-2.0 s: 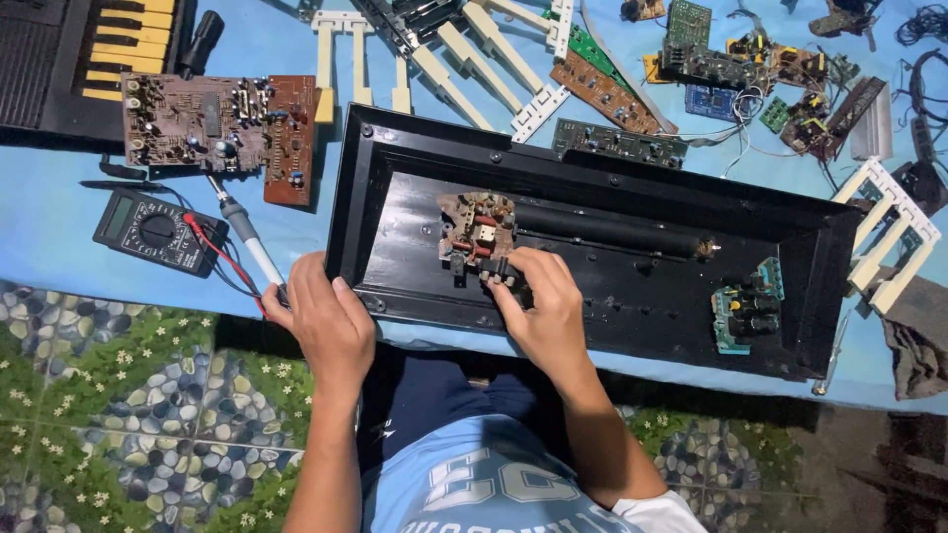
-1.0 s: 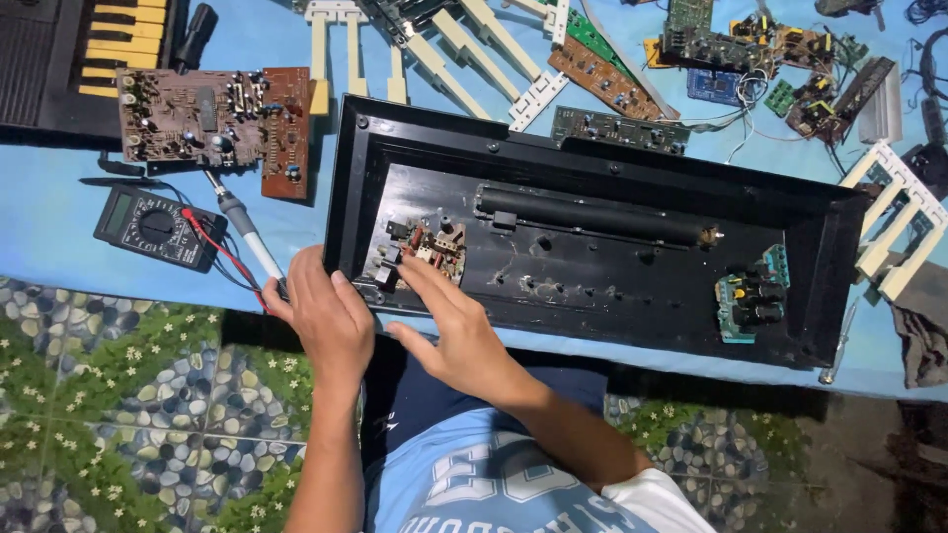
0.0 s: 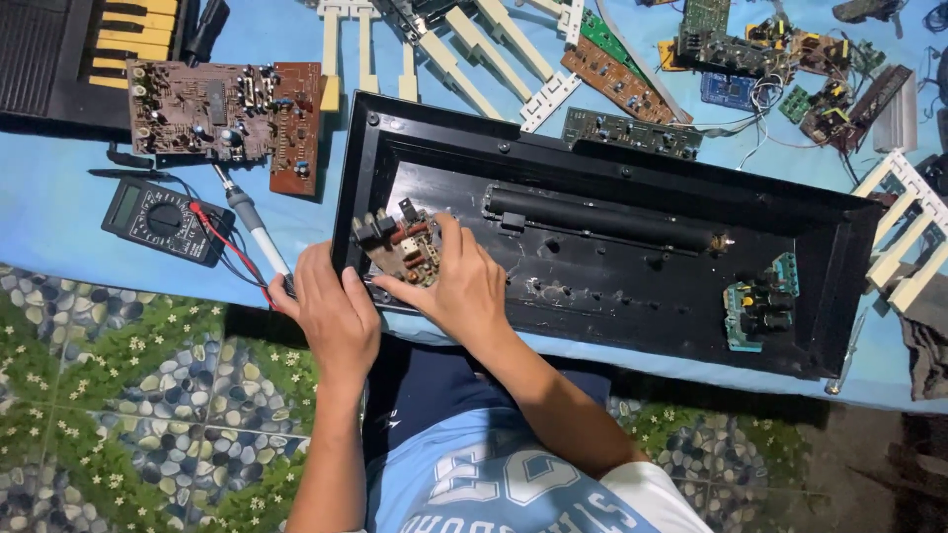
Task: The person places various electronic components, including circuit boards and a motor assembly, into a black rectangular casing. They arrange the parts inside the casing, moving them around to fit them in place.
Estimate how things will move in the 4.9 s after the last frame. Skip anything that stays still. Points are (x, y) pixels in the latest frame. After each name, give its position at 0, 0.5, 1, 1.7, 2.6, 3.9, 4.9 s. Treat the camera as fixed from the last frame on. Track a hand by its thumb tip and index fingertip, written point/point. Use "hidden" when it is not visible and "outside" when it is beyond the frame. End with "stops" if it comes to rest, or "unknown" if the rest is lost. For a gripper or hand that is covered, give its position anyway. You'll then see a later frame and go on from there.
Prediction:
small brown circuit board with RCA jacks: (403, 246) (410, 214) (415, 199) (411, 203) (418, 204) (423, 202) (428, 207)
right hand: (375, 284)/(439, 220) (368, 256)/(430, 203) (383, 228)/(433, 172) (396, 247)/(416, 156) (432, 266)/(451, 166) (423, 240)/(434, 168) (828, 141)/(865, 111)

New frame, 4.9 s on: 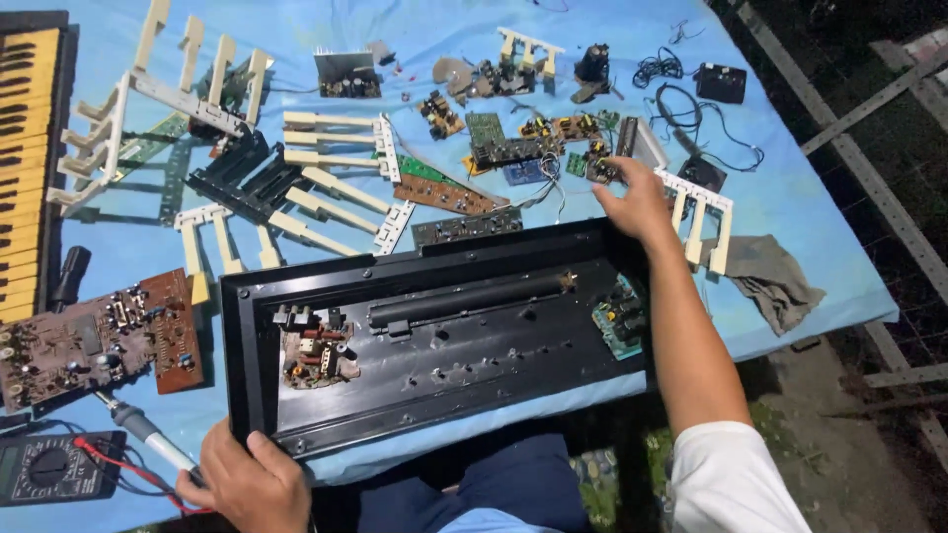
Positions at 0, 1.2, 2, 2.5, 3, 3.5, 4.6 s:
long dark green circuit board with knobs: (515, 150) (522, 122) (693, 74) (674, 109) (666, 121) (702, 102) (489, 336)
left hand: (251, 435)/(228, 422) (250, 446)/(232, 432) (250, 451)/(234, 431) (246, 451)/(231, 432) (247, 452)/(233, 433) (247, 452)/(232, 433) (255, 454)/(239, 433)
right hand: (594, 186)/(606, 159) (531, 137)/(538, 112) (700, 84)/(716, 98) (688, 78)/(679, 66) (677, 99)/(682, 89) (696, 100)/(714, 115) (503, 357)/(488, 317)

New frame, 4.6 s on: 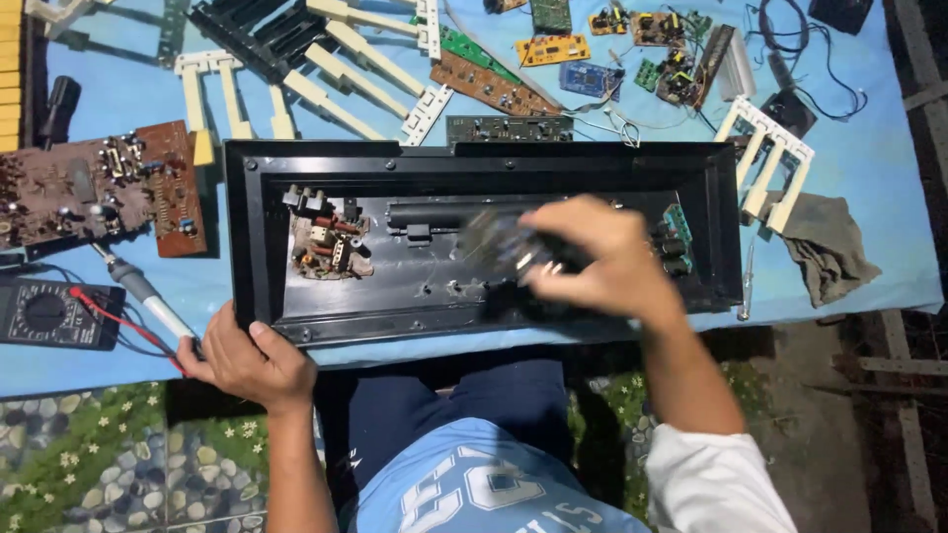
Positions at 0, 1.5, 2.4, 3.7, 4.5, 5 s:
long dark green circuit board with knobs: (521, 247) (479, 267) (484, 268) (474, 263) (436, 268) (428, 275)
right hand: (531, 272)/(525, 226) (499, 275)/(498, 255) (520, 292)/(519, 250) (523, 281)/(527, 265) (485, 273)/(485, 280) (477, 280)/(479, 288)

